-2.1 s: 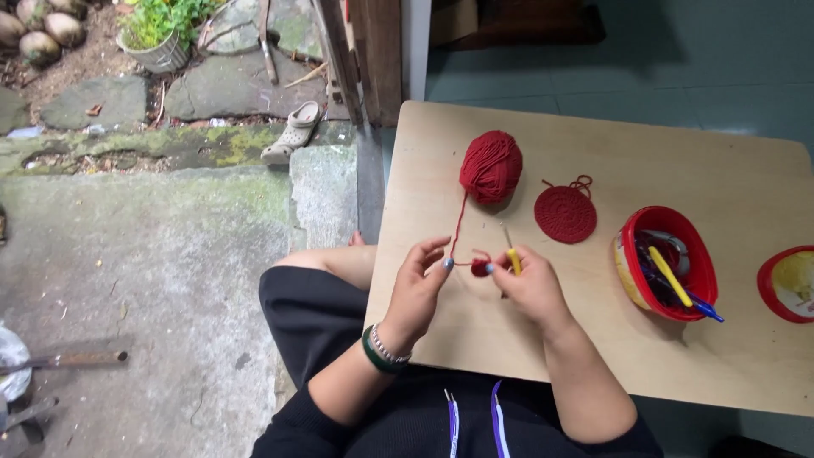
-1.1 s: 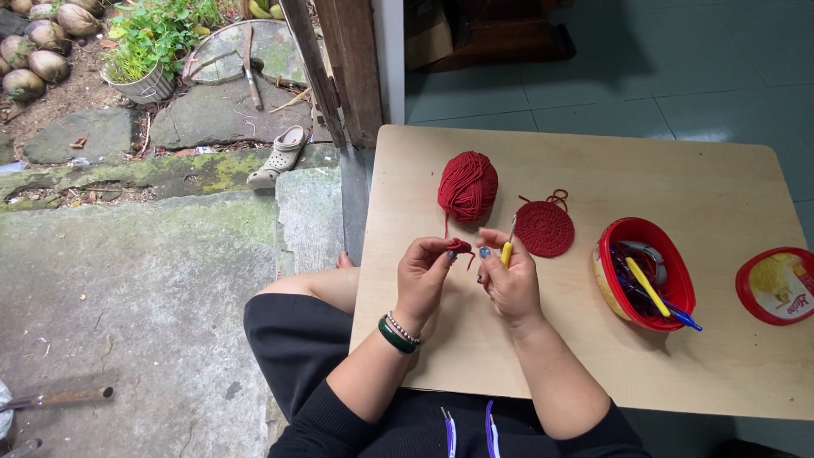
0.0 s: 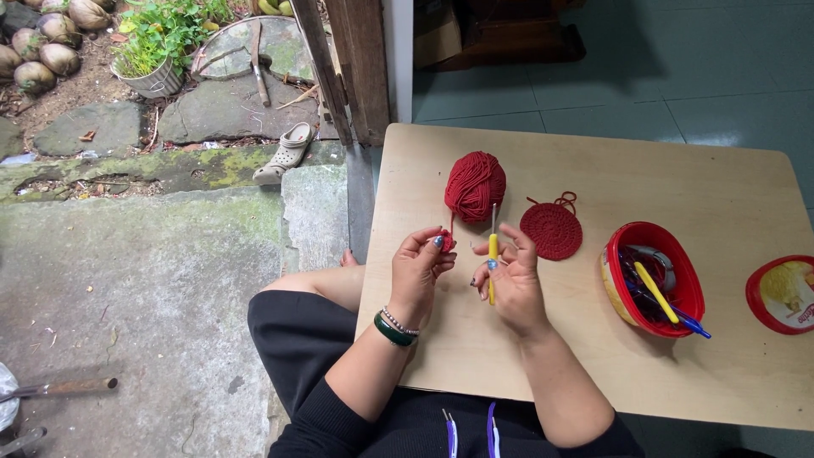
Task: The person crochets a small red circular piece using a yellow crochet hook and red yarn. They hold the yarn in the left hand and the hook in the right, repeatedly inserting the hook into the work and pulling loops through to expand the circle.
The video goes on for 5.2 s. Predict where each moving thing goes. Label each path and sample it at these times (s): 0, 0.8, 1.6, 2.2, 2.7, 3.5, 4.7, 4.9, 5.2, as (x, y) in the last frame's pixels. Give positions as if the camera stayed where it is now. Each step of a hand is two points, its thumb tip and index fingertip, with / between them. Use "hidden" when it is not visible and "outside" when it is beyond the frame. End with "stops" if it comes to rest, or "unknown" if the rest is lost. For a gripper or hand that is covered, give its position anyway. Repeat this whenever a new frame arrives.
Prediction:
yellow crochet hook: (492, 252) (504, 271) (506, 272) (519, 270) (528, 272) (529, 274) (533, 278) (521, 284) (515, 288)
small red crochet work in progress: (445, 242) (470, 260) stops
left hand: (439, 239)/(438, 229) (470, 263)/(467, 253) (468, 261)/(465, 242) (467, 259)/(470, 250) (464, 255)/(466, 248) (462, 253)/(469, 247) (463, 255)/(466, 248) (462, 253)/(461, 248) (465, 260)/(464, 253)
right hand: (493, 261)/(506, 224) (478, 265)/(487, 248) (481, 264)/(495, 245) (504, 255)/(504, 239) (503, 266)/(497, 256) (506, 266)/(497, 257) (516, 268)/(502, 262) (498, 271)/(493, 264) (492, 273)/(490, 264)

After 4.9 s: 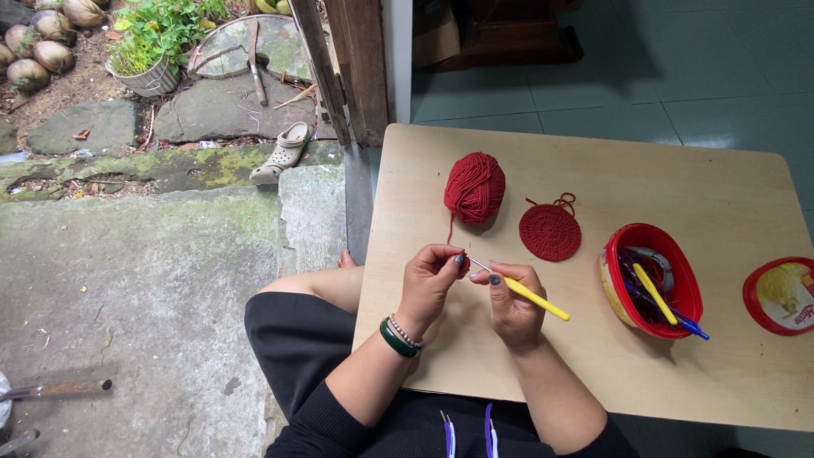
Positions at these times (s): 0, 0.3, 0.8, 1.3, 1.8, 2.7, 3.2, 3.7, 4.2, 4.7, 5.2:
yellow crochet hook: (519, 288) (514, 291) (522, 283) (522, 293) (523, 296) (518, 298) (519, 296) (515, 298) (507, 301) stops
right hand: (497, 274)/(492, 267) (490, 276)/(488, 268) (506, 271)/(497, 263) (503, 275)/(494, 273) (504, 277)/(494, 276) (497, 279)/(490, 279) (499, 276)/(490, 276) (490, 280)/(485, 278) (482, 293)/(474, 285) (481, 295)/(473, 286) (485, 292)/(480, 284)

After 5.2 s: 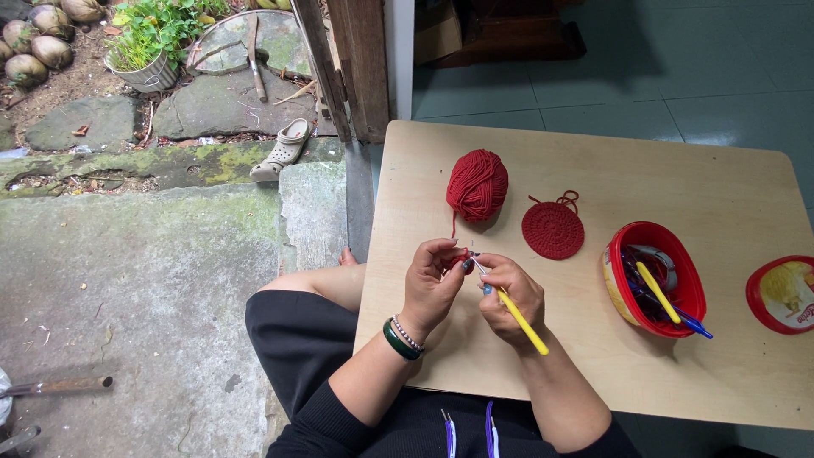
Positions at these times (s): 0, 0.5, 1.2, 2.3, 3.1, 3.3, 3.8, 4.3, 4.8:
yellow crochet hook: (509, 304) (500, 283) (499, 278) (495, 275) (540, 271) (543, 268) (534, 278) (520, 290) (525, 291)
left hand: (468, 263)/(454, 242) (470, 269)/(459, 241) (472, 274)/(465, 246) (469, 272)/(458, 244) (466, 262)/(461, 246) (465, 262)/(463, 253) stops
right hand: (487, 291)/(482, 283) (486, 268)/(480, 255) (490, 268)/(484, 262) (486, 273)/(482, 262) (545, 256)/(515, 249) (553, 255)/(522, 252) (533, 271)/(520, 270) (513, 285)/(504, 280) (520, 287)/(510, 281)

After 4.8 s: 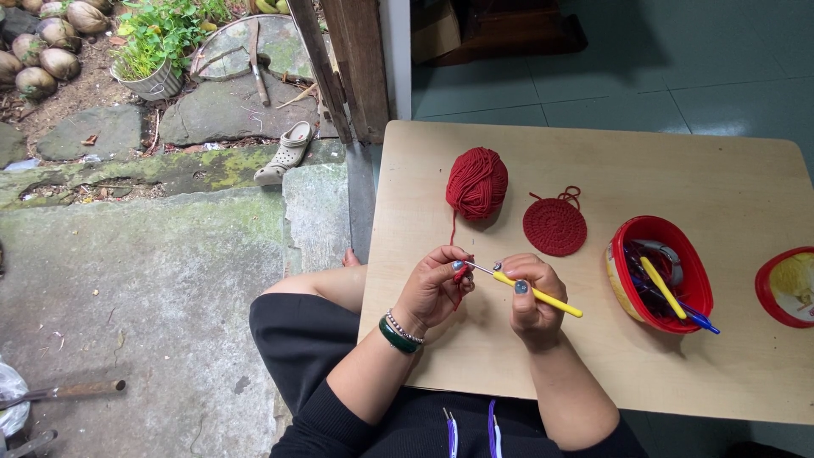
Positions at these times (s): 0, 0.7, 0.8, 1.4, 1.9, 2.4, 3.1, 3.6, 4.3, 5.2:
small red crochet work in progress: (460, 271) (461, 270) (461, 270) (462, 269) (466, 269) (470, 270) (473, 285) (475, 280) stops
left hand: (463, 264)/(465, 256) (462, 262)/(463, 255) (462, 262)/(464, 255) (463, 262)/(464, 255) (465, 262)/(467, 252) (467, 263)/(467, 255) (476, 277)/(475, 263) (475, 271)/(475, 265) (469, 268)/(475, 262) (468, 270)/(470, 265)
right hand: (519, 284)/(509, 279) (523, 281)/(511, 276) (523, 280)/(511, 276) (517, 276)/(505, 274) (525, 266)/(510, 266) (499, 278)/(496, 268) (518, 278)/(515, 272) (492, 284)/(501, 275) (505, 282)/(506, 275) (509, 277)/(505, 277)

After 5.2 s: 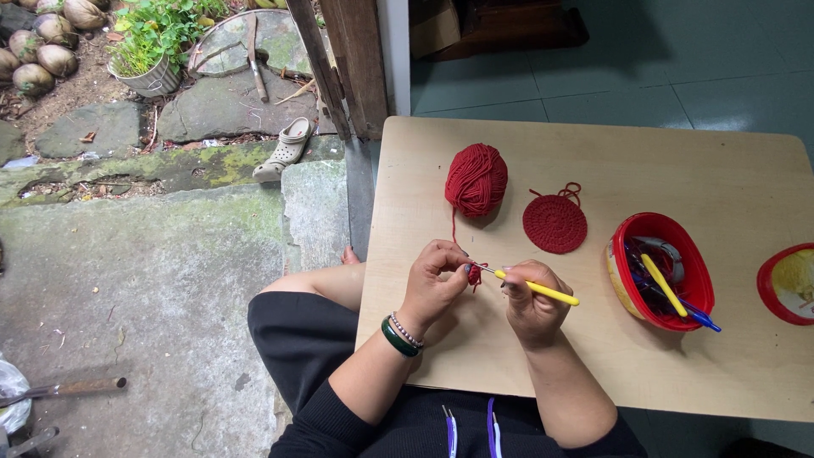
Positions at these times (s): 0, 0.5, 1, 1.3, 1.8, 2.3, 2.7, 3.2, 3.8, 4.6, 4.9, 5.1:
yellow crochet hook: (524, 282) (535, 259) (495, 277) (492, 276) (502, 275) (513, 282) (506, 284) (499, 289) stops
small red crochet work in progress: (474, 274) (477, 275) (465, 266) (468, 261) (470, 263) (462, 258) stops
left hand: (469, 266)/(471, 261) (473, 269)/(475, 265) (458, 259)/(459, 258) (462, 261)/(464, 256) (469, 260)/(459, 248) (456, 250)/(446, 242) (461, 253)/(455, 243) (456, 252)/(455, 240) (456, 252)/(456, 241) (450, 247)/(453, 237) (457, 253)/(453, 237) (455, 252)/(451, 238)
right hand: (510, 273)/(506, 273) (549, 235)/(524, 257) (466, 281)/(483, 258) (472, 272)/(485, 258) (476, 271)/(492, 255) (501, 274)/(493, 265) (494, 278)/(484, 266) (488, 281)/(476, 269) stops

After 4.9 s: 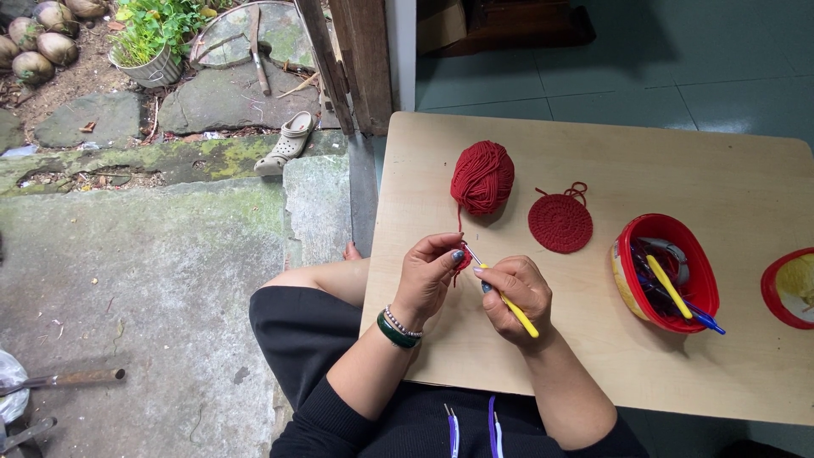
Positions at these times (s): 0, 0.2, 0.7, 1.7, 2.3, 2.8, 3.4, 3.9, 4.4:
yellow crochet hook: (500, 290) (500, 291) (499, 292) (512, 283) (513, 264) (502, 256) (512, 258) (515, 257) (518, 262)
left hand: (460, 252)/(456, 235) (458, 250)/(454, 236) (455, 248)/(454, 240) (460, 251)/(462, 236) (464, 255)/(452, 221) (468, 263)/(443, 217) (461, 256)/(445, 218) (464, 255)/(458, 231) (469, 255)/(470, 244)
right hand: (488, 285)/(476, 271) (489, 286)/(477, 272) (488, 289)/(474, 274) (498, 289)/(488, 278) (509, 261)/(496, 248) (505, 249)/(489, 246) (506, 249)/(497, 246) (510, 248)/(504, 246) (510, 253)/(507, 251)

